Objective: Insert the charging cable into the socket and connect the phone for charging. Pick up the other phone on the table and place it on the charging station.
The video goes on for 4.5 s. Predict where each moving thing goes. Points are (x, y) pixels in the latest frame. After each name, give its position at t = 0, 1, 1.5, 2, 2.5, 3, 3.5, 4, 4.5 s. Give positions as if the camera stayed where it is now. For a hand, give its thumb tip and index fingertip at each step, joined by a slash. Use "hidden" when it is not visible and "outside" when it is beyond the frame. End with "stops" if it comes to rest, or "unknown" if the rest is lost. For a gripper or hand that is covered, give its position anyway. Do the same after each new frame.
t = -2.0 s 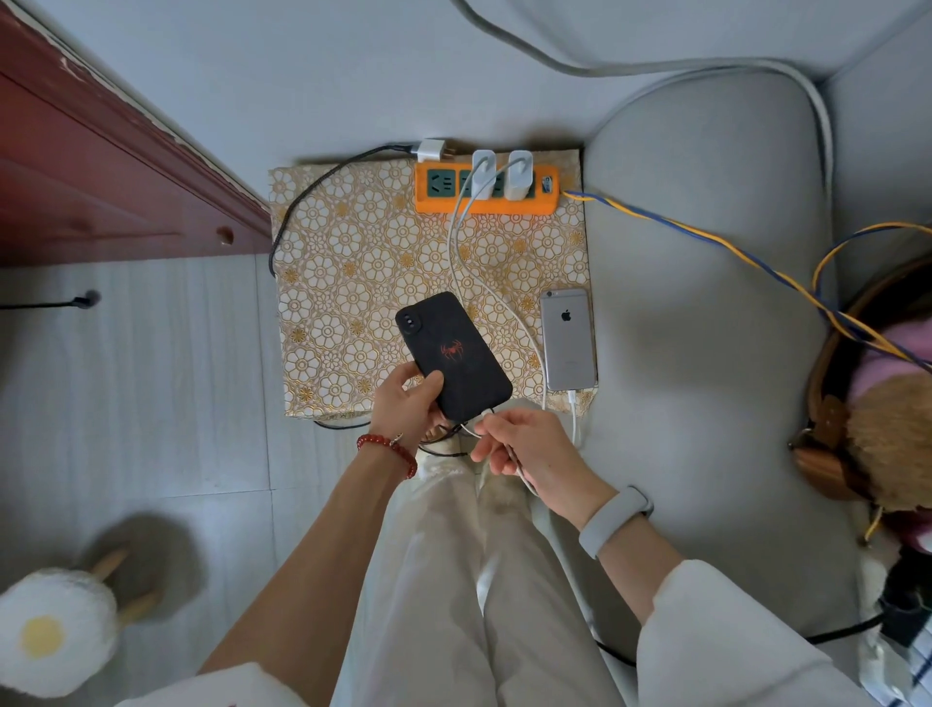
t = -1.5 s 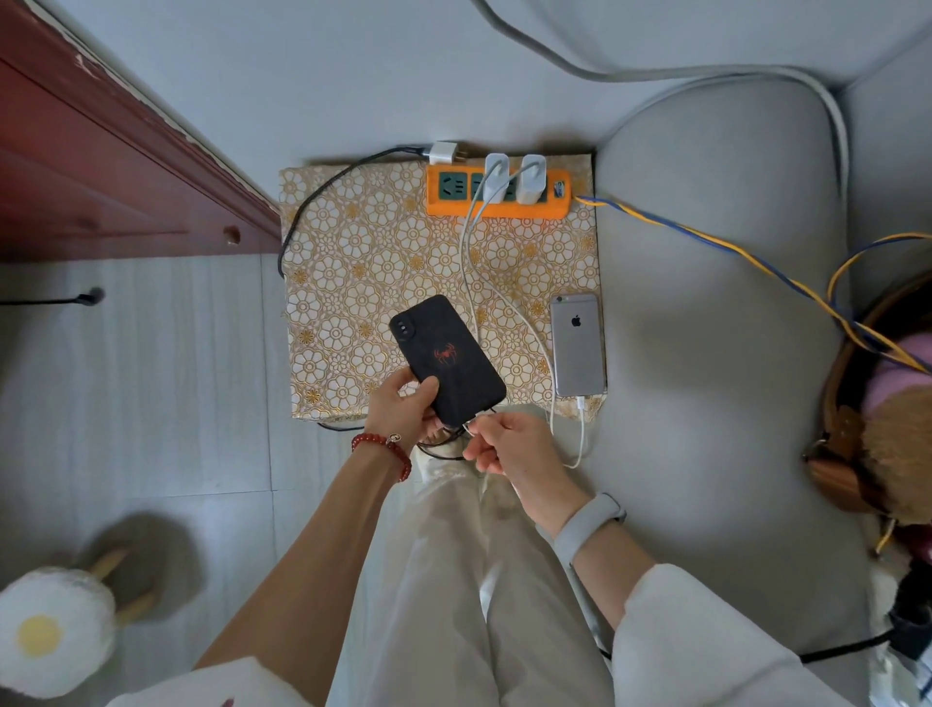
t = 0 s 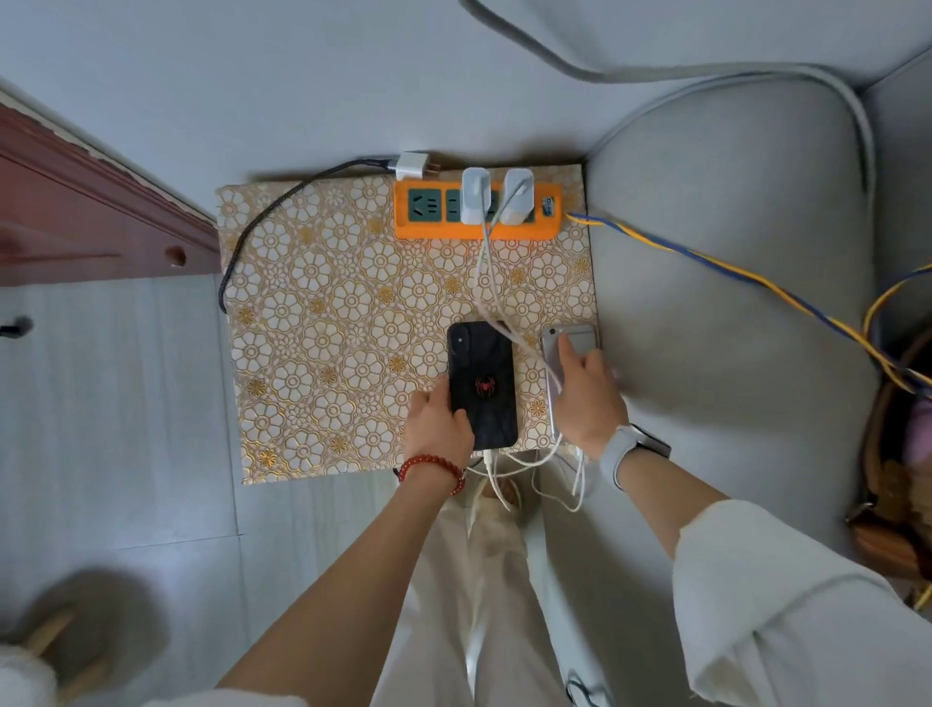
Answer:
left hand: (456, 407)/(453, 374) (303, 391)/(278, 338) outside unknown
right hand: (561, 389)/(561, 334) (395, 386)/(360, 341) outside unknown

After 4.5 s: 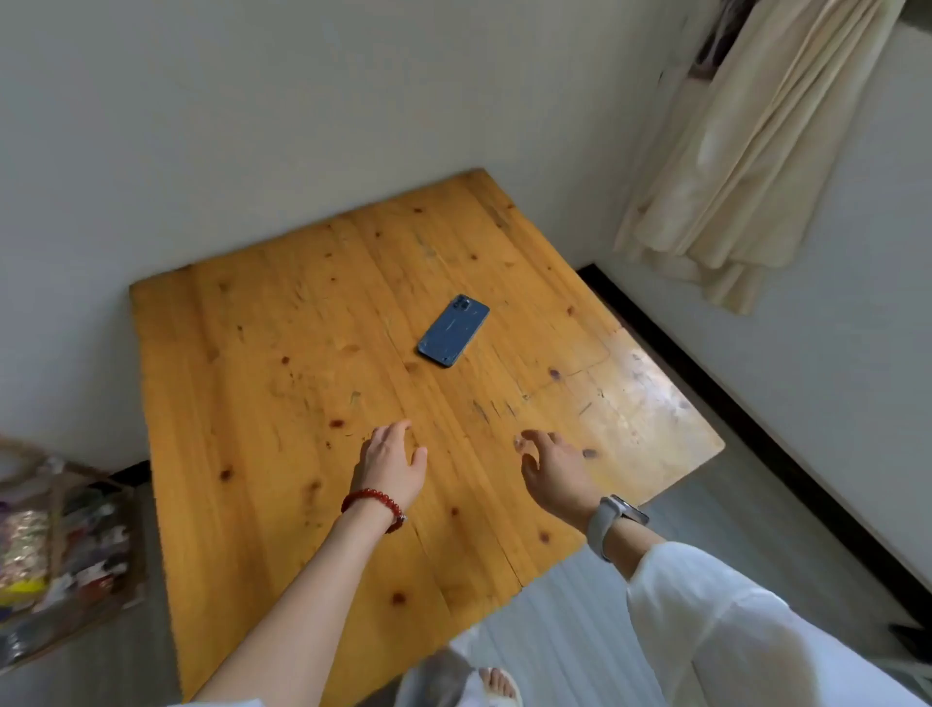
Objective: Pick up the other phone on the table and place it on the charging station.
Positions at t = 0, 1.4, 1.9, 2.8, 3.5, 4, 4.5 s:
blue phone: (453, 331) (738, 528) hidden hidden hidden hidden hidden
left hand: (420, 440)/(406, 415) (712, 580)/(697, 497) outside unknown
right hand: (525, 449)/(521, 427) (750, 545)/(740, 533) unknown

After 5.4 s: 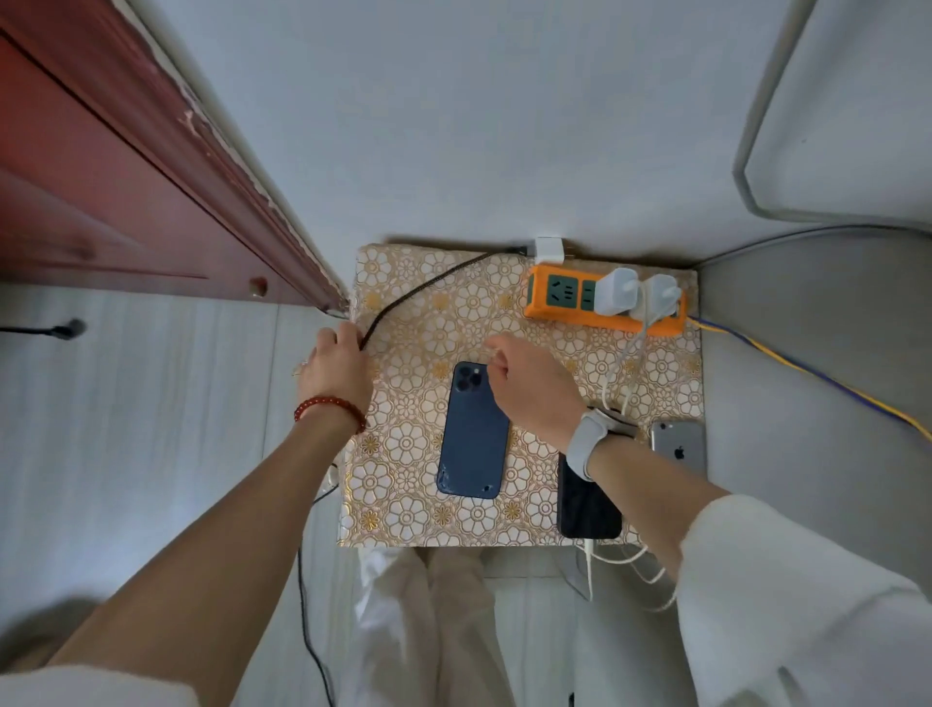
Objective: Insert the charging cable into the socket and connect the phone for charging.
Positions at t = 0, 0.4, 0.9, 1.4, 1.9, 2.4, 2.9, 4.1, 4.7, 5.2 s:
black charging cable: (367, 335) (431, 376) (453, 321) (471, 280) (455, 268) (459, 265) (461, 271) (392, 416) (221, 446) (86, 576)
white charger plug: (549, 249) (508, 254) (584, 281) (586, 288) (578, 290) stops
left hand: (355, 354)/(351, 338) (382, 378)/(398, 369) (404, 340)/(410, 330) (426, 293)/(431, 287) (411, 287)/(413, 282) (414, 290)/(418, 285) (420, 300)/(424, 295) (373, 542)/(399, 538) (162, 485)/(207, 454) (119, 584)/(120, 595)
right hand: (497, 355)/(486, 339) (462, 310)/(467, 304) (606, 249)/(606, 253) (619, 259)/(618, 270) (609, 269)/(606, 268) (602, 280)/(600, 277) (604, 281)/(599, 268) (426, 381)/(420, 385) (367, 579)/(335, 597) (284, 655)/(277, 695)

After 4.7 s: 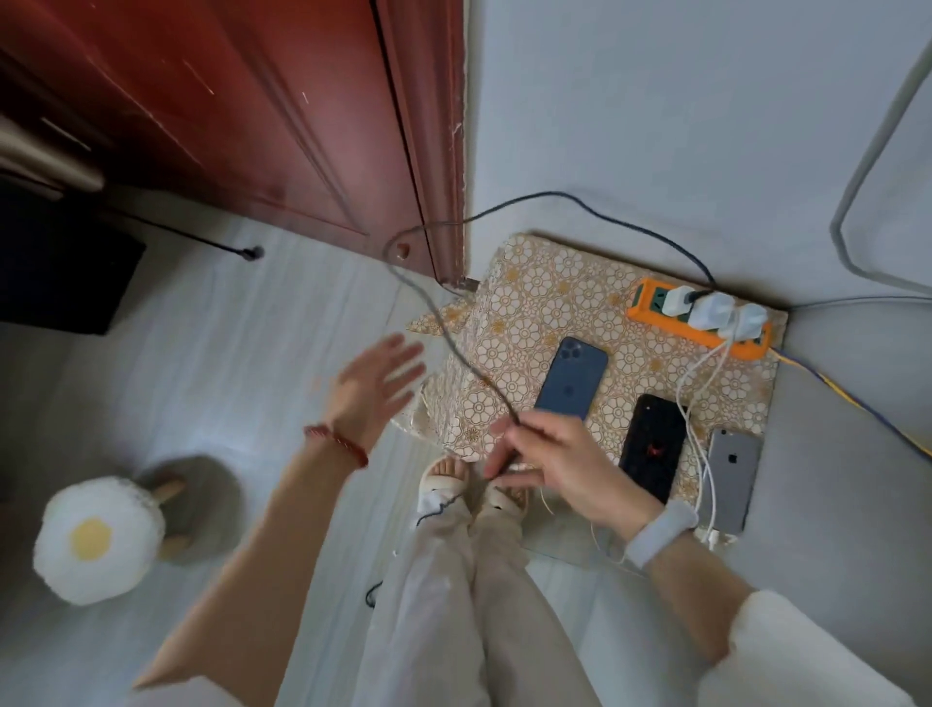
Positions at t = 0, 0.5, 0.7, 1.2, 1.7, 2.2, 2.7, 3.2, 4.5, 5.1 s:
black charging cable: (444, 328) (354, 380) (334, 423) (395, 500) (426, 508) (439, 548) (461, 532) (443, 542) (483, 570) (529, 499)
left hand: (395, 346)/(415, 338) (370, 391)/(382, 391) (299, 405)/(305, 396) (377, 507)/(381, 508) (446, 551)/(462, 528) (439, 550)/(453, 483) (442, 544)/(452, 540) (424, 546)/(429, 544) (463, 535)/(451, 551) (529, 407)/(526, 389)
right hand: (507, 434)/(489, 436) (438, 471)/(425, 497) (478, 527)/(472, 540) (425, 540)/(425, 554) (480, 551)/(477, 570) (523, 578)/(527, 590) (610, 554)/(613, 559) (686, 512)/(688, 513) (557, 547)/(551, 555) (589, 434)/(574, 441)

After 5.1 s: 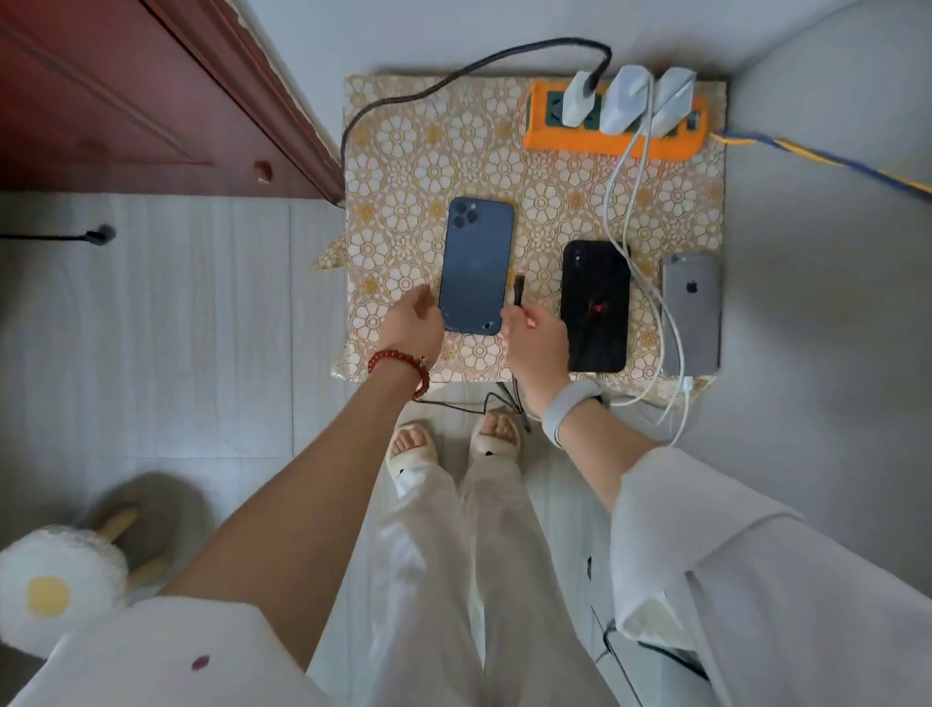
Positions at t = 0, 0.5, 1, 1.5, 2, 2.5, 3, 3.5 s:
blue phone: (476, 265) (482, 278) (502, 281) (505, 283) (506, 285) (516, 311) (523, 312) (529, 312)
black charging cable: (466, 410) (478, 391) (481, 393) (487, 389) (492, 393) (502, 392) (533, 414) (533, 414)
left hand: (430, 300)/(426, 282) (467, 299)/(468, 302) (487, 303)/(488, 306) (492, 301)/(490, 304) (496, 306)/(490, 306) (502, 338)/(499, 330) (517, 343)/(494, 311) (529, 346)/(499, 308)
right hand: (512, 310)/(500, 326) (521, 319)/(510, 332) (532, 371)/(519, 395) (525, 359)/(515, 380) (529, 364)/(515, 386) (536, 396)/(523, 420) (586, 368)/(582, 312) (596, 376)/(572, 319)

